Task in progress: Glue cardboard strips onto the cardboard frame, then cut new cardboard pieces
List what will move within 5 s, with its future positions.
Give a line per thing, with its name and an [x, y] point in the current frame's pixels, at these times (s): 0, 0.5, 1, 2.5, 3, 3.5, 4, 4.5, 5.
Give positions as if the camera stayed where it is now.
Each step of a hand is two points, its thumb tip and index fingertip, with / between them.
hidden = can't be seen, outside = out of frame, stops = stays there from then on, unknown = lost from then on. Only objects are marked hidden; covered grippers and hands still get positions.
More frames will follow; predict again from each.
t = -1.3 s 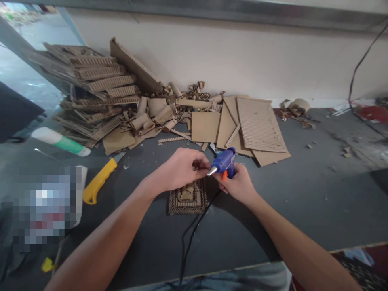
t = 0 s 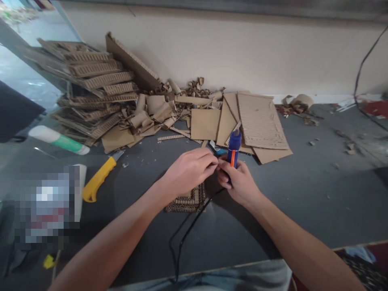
blue hot glue gun: [234, 148] [228, 155] [233, 148] [215, 159] [220, 153] [223, 153] stops
left hand: [215, 165]/[216, 167] [210, 163]/[206, 168] [218, 167]/[218, 168] [179, 179]/[179, 181] [182, 171]/[180, 175] [187, 155]/[183, 156] [188, 153]/[185, 156] stops
right hand: [217, 160]/[220, 164] [211, 165]/[224, 171] [219, 158]/[222, 166] [205, 171]/[210, 173] [209, 165]/[217, 169] [215, 164]/[222, 168] stops

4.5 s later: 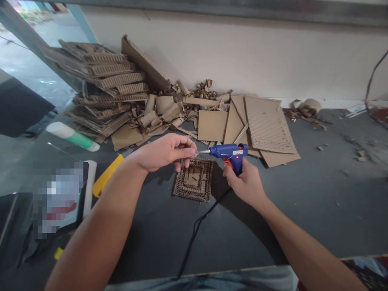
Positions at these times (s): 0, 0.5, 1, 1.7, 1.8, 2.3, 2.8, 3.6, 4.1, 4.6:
left hand: [200, 153]/[195, 158] [201, 153]/[194, 157] [187, 170]/[186, 173] [183, 172]/[180, 178] [183, 172]/[179, 178] [180, 171]/[178, 177] [177, 172]/[175, 174] [176, 172]/[178, 177] [175, 169]/[179, 173] [179, 172]/[176, 177]

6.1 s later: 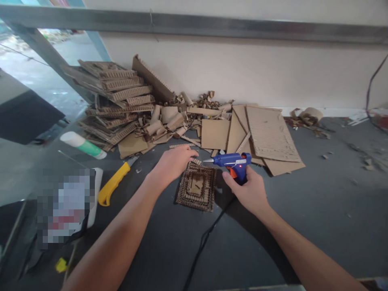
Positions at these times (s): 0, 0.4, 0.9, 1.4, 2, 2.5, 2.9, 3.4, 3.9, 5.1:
blue hot glue gun: [235, 163] [238, 163] [243, 171] [240, 174] [240, 173] [242, 174] [247, 166] [248, 168] [252, 164] [241, 169]
short corrugated cardboard strip: [196, 161] [194, 162] [216, 177] [216, 180] [219, 178] [221, 176] [221, 175] [223, 173] hidden [181, 157]
left hand: [191, 156]/[196, 155] [189, 160]/[190, 161] [206, 178]/[206, 178] [210, 180]/[209, 180] [214, 180]/[212, 184] [215, 182]/[214, 185] [219, 179]/[217, 183] [217, 176]/[216, 177] [224, 175]/[221, 176] [219, 180]/[221, 181]
right hand: [224, 173]/[233, 178] [222, 174]/[234, 179] [221, 178]/[226, 178] [222, 183]/[226, 179] [225, 183]/[230, 181] [224, 185]/[229, 181] [225, 176]/[236, 182] [225, 177]/[231, 177] [229, 169]/[237, 176] [220, 179]/[230, 182]

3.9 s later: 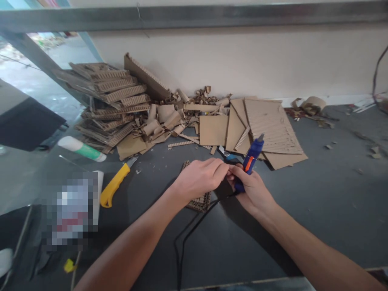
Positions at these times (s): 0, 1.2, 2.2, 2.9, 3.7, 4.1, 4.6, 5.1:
blue hot glue gun: [251, 158] [241, 165] [236, 159] [235, 162] stops
left hand: [223, 172]/[221, 173] [218, 177]/[221, 178] [200, 157]/[196, 156] [195, 162]/[196, 164] [195, 164]/[194, 167] [194, 164]/[193, 166] stops
right hand: [227, 166]/[237, 172] [219, 176]/[230, 179] [222, 175]/[230, 177] [223, 171]/[231, 177] [221, 173]/[227, 176] [222, 173]/[227, 176] [223, 173]/[227, 176] [221, 172]/[232, 177]

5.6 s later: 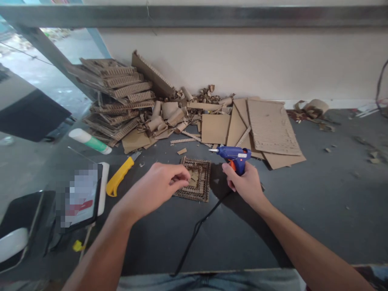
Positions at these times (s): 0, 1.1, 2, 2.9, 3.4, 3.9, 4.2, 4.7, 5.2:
blue hot glue gun: [236, 156] [236, 157] [234, 157] [225, 161] [226, 160] [232, 171] [237, 170] [235, 171] [232, 171]
square layered cardboard frame: [193, 179] [193, 179] [193, 179] [198, 179] [191, 176] [192, 181] [174, 163] [75, 55] [86, 56]
left hand: [188, 180]/[189, 185] [188, 190]/[191, 190] [189, 193]/[192, 191] [187, 195]/[182, 186] [179, 192]/[171, 185] [182, 195]/[171, 181] [161, 175]/[152, 168] [60, 61]/[56, 67] unknown
right hand: [223, 163]/[231, 171] [223, 164]/[231, 172] [222, 166]/[231, 172] [217, 170]/[222, 173] [214, 168]/[213, 168] [223, 177]/[222, 176] [230, 172]/[227, 175] [226, 174]/[225, 177] [223, 175]/[222, 180]

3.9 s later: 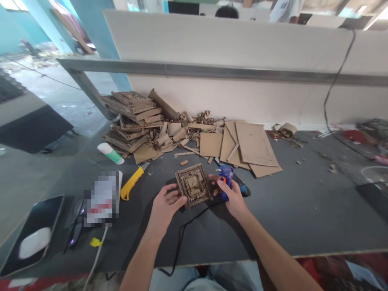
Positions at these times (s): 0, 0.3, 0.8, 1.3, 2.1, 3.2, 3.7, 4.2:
blue hot glue gun: [225, 176] [229, 175] [228, 176] [226, 176] [185, 188] [159, 183] stops
square layered cardboard frame: [194, 185] [181, 170] [120, 95] [126, 95] [135, 95] stops
flat rectangular cardboard sheet: [210, 145] [210, 145] [210, 145] [210, 145] [210, 145] [210, 145] [210, 142] [214, 135]
left hand: [187, 196]/[177, 186] [173, 178]/[164, 173] [111, 100]/[106, 102] unknown
right hand: [219, 180]/[218, 181] [224, 177]/[222, 180] [221, 178]/[220, 182] [218, 180]/[218, 185] [186, 194]/[182, 200] [216, 156]/[211, 148] [211, 153]/[206, 145] [218, 146]/[213, 137]

